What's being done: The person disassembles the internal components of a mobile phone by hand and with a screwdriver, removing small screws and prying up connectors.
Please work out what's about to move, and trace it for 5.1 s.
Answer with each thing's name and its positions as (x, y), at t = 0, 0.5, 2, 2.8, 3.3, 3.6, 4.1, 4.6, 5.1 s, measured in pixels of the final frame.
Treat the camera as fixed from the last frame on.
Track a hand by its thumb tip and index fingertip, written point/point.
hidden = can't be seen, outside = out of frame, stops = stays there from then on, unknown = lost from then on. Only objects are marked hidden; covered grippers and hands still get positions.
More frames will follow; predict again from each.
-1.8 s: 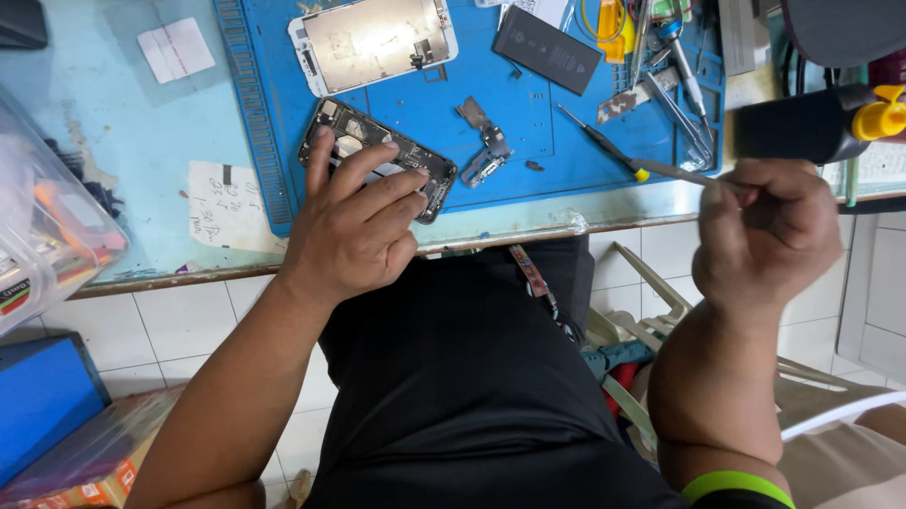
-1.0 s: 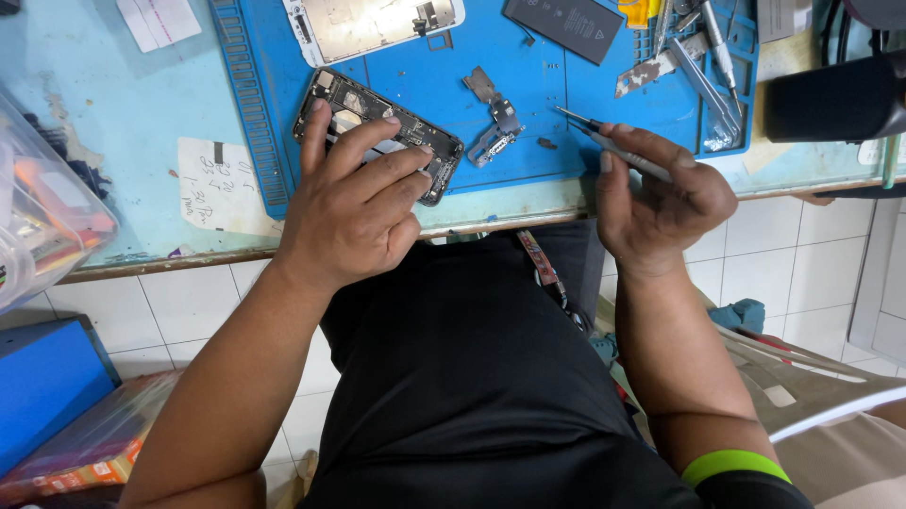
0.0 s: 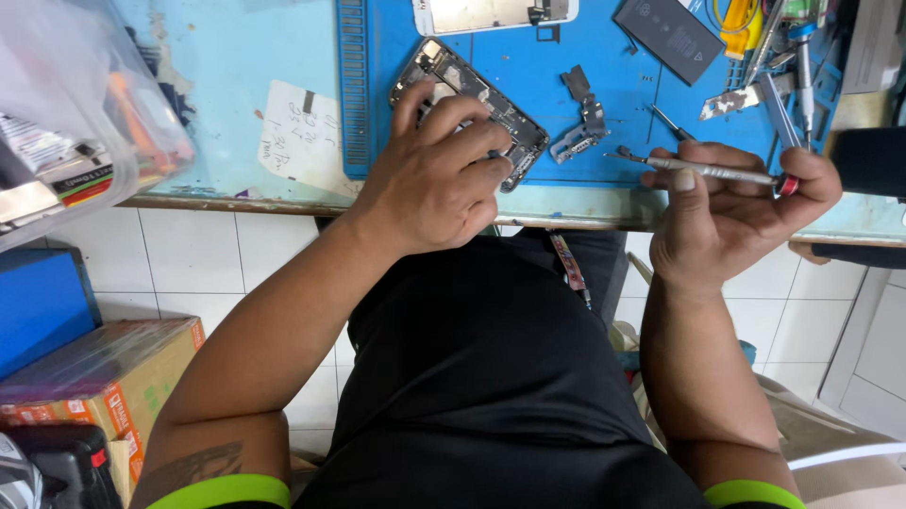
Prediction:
silver screwdriver with red cap: (708, 170) (714, 182) (719, 192) (746, 217) (741, 177) (750, 200) (756, 207) (755, 211) (750, 193)
left hand: (487, 185)/(500, 174) (496, 180)/(495, 185) (519, 174)/(521, 169) (650, 190)/(641, 179) (642, 179)/(638, 172) (651, 181)/(640, 171) (655, 194)/(645, 182) (655, 193)/(643, 176) (632, 200)/(633, 163)
right hand: (687, 172)/(776, 164) (691, 183)/(785, 181) (697, 195)/(783, 197) (718, 210)/(829, 227) (737, 177)/(819, 170) (722, 195)/(834, 205) (727, 199)/(843, 208) (720, 205)/(838, 215) (731, 192)/(835, 194)

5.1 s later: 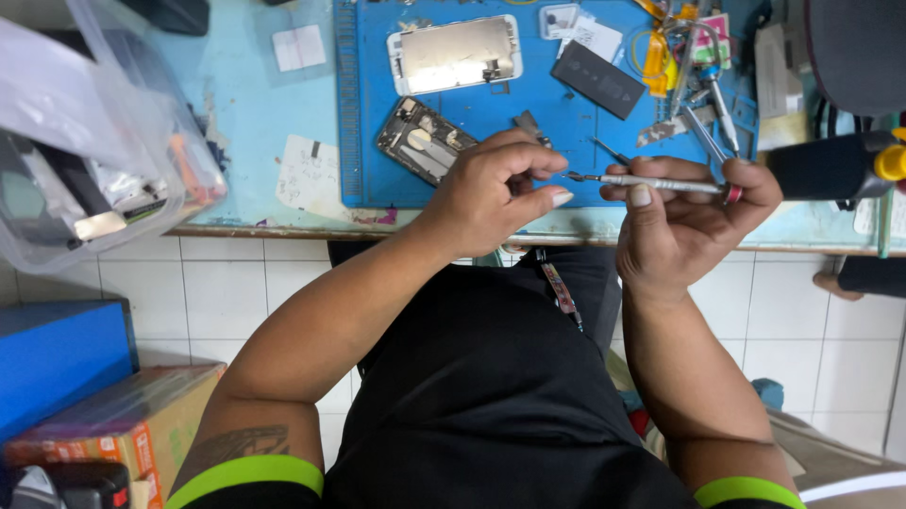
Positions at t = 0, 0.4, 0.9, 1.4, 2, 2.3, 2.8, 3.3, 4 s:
silver screwdriver with red cap: (657, 184) (654, 177) (656, 185) (659, 197) (654, 211) (654, 213) (657, 201) (558, 197) (531, 188)
left hand: (562, 199)/(558, 171) (568, 193)/(563, 180) (560, 190)/(557, 183) (554, 182)/(562, 178) (548, 184)/(554, 176) (550, 188)/(556, 175) (534, 187)/(539, 173) (457, 223)/(450, 217) (467, 227)/(448, 231)
right hand: (642, 185)/(720, 175) (649, 175)/(721, 156) (652, 182)/(726, 171) (643, 197)/(732, 190) (632, 209)/(733, 211) (634, 211)/(729, 217) (640, 197)/(726, 192) (546, 208)/(593, 169) (528, 200)/(564, 151)

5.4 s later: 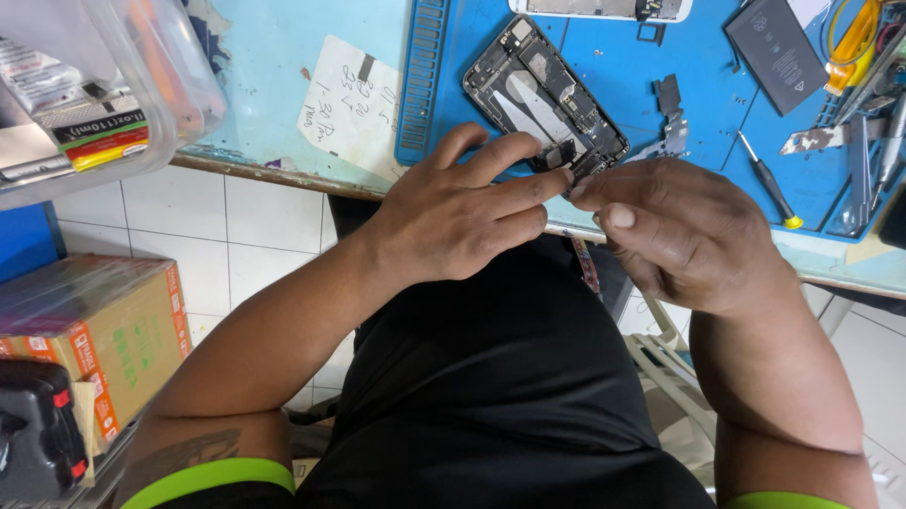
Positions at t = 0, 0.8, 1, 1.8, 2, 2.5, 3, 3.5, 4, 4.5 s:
silver screwdriver with red cap: (609, 218) (613, 186) (602, 214) (736, 221) (724, 259) (704, 292) (735, 290) (771, 275) (759, 247) (666, 225)
left hand: (538, 225)/(522, 219) (532, 227)/(519, 223) (533, 229)/(521, 223) (541, 223)/(529, 218) (556, 227)/(543, 222) (564, 233)/(558, 234) (585, 245)/(578, 224) (609, 225)/(610, 204) (617, 207)/(620, 174) (540, 225)/(542, 201)
right hand: (594, 235)/(595, 200) (625, 242)/(617, 201) (610, 221)/(590, 185) (708, 215)/(795, 197) (726, 257)/(844, 241) (690, 290)/(813, 299) (729, 282)/(852, 297) (744, 274)/(876, 273) (729, 246)/(836, 230) (647, 223)/(701, 205)

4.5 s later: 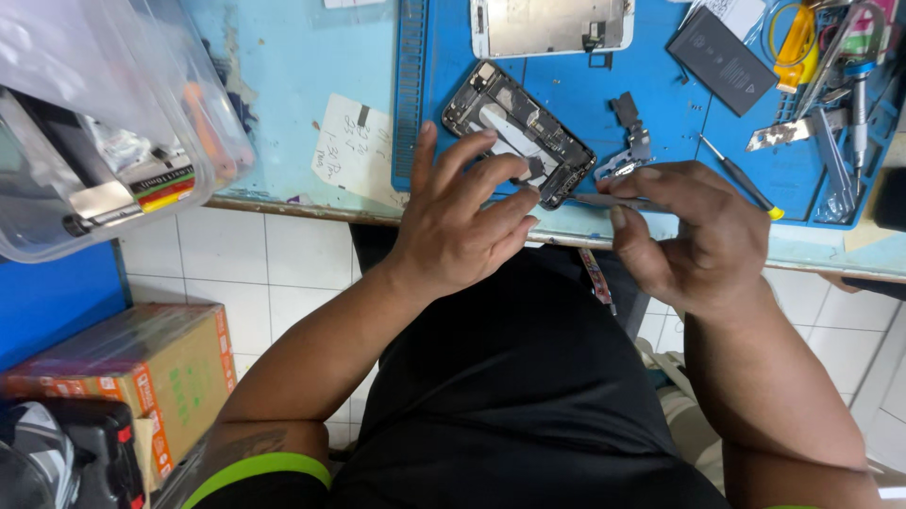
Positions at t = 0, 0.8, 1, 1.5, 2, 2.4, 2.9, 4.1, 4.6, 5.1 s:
silver screwdriver with red cap: (630, 202) (559, 220) (540, 198) (566, 186) (557, 204) (561, 201) (570, 202) hidden (557, 210) (574, 237)
left hand: (533, 226)/(530, 202) (537, 216)/(532, 194) (536, 213)/(532, 191) (540, 224)/(530, 201) (546, 220)/(541, 197) (546, 224)/(541, 197) (546, 218)/(535, 201) (542, 214)/(550, 196) (547, 216)/(550, 191) (540, 222)/(545, 196)
right hand: (617, 204)/(652, 179) (553, 218)/(553, 186) (557, 205)/(539, 174) (557, 199)/(545, 168) (553, 212)/(536, 184) (564, 206)/(551, 185) (573, 196)/(559, 181) (576, 212)/(575, 195) (555, 210)/(553, 190) (628, 220)/(606, 193)

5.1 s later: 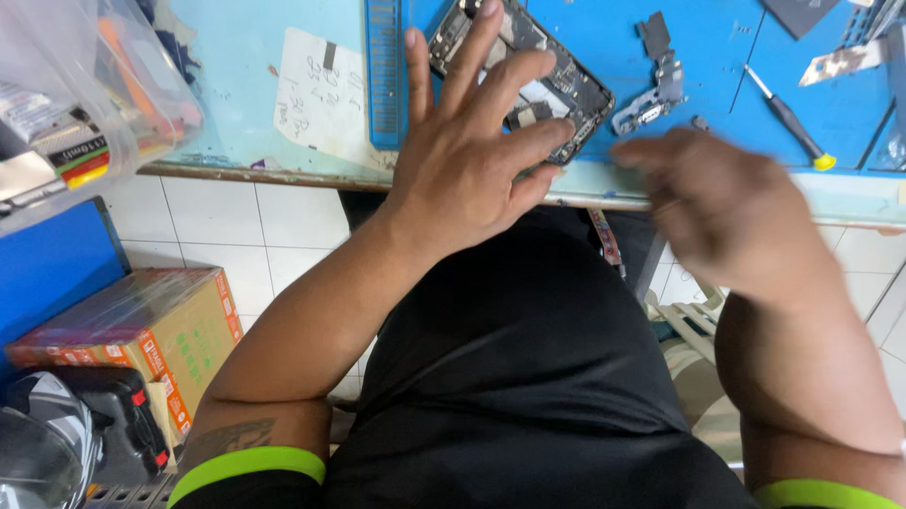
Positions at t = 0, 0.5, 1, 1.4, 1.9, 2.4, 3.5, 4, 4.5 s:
silver screwdriver with red cap: (592, 202) (605, 220) hidden hidden hidden (773, 173) (642, 127) (643, 110) (630, 106)
left hand: (552, 179)/(559, 149) (557, 172)/(553, 155) (555, 173)/(554, 152) (551, 173)/(557, 145) (555, 178)/(567, 145) (550, 156)/(547, 150) (536, 135)/(520, 149) stops
right hand: (657, 178)/(633, 146) (599, 208)/(568, 148) (595, 192)/(568, 147) (613, 171)/(586, 142) (631, 192)/(604, 142) (764, 182)/(848, 144) (586, 142)/(615, 111) (583, 130)/(601, 104) (574, 126)/(591, 99)

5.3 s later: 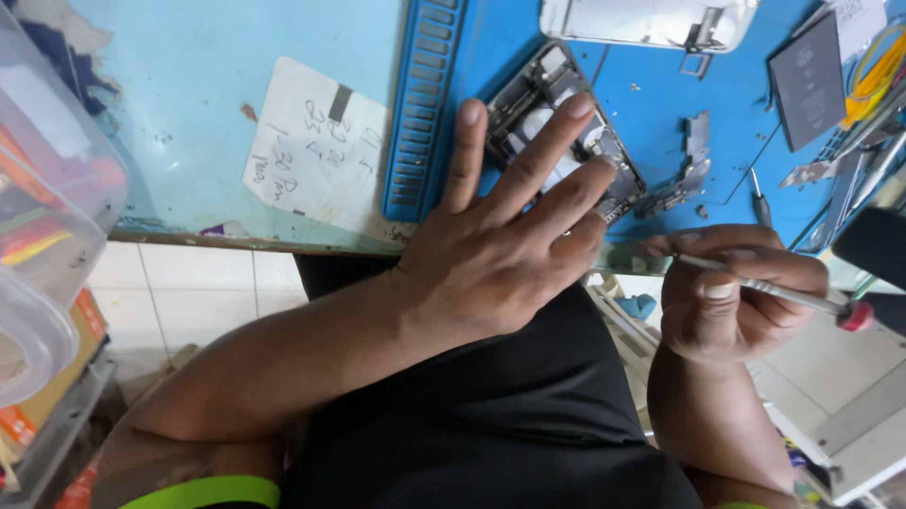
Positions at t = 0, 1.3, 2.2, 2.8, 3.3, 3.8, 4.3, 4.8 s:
silver screwdriver with red cap: (757, 284) (736, 295) (801, 279) (793, 281) (784, 282) (739, 304) (667, 382) (677, 415)
opened phone chassis: (563, 137) (531, 159) (617, 340) (616, 347) (623, 359) (612, 370) (590, 356) (604, 376)
small black and silver phone module: hidden hidden hidden (686, 361) (689, 376) (645, 354) (615, 337) (638, 355)
left hand: (579, 247)/(548, 237) (515, 233)/(607, 174) (768, 414)/(773, 220) (730, 373)/(788, 255) (718, 395)/(776, 275) (663, 339)/(716, 294) (630, 321)/(675, 290) (640, 352)/(681, 302)
right hand: (719, 284)/(739, 261) (701, 290)/(717, 281) (746, 296)/(741, 274) (744, 293)/(738, 272) (731, 291)/(724, 279) (687, 317)/(683, 298) (617, 381)/(662, 359) (647, 400)/(684, 381)

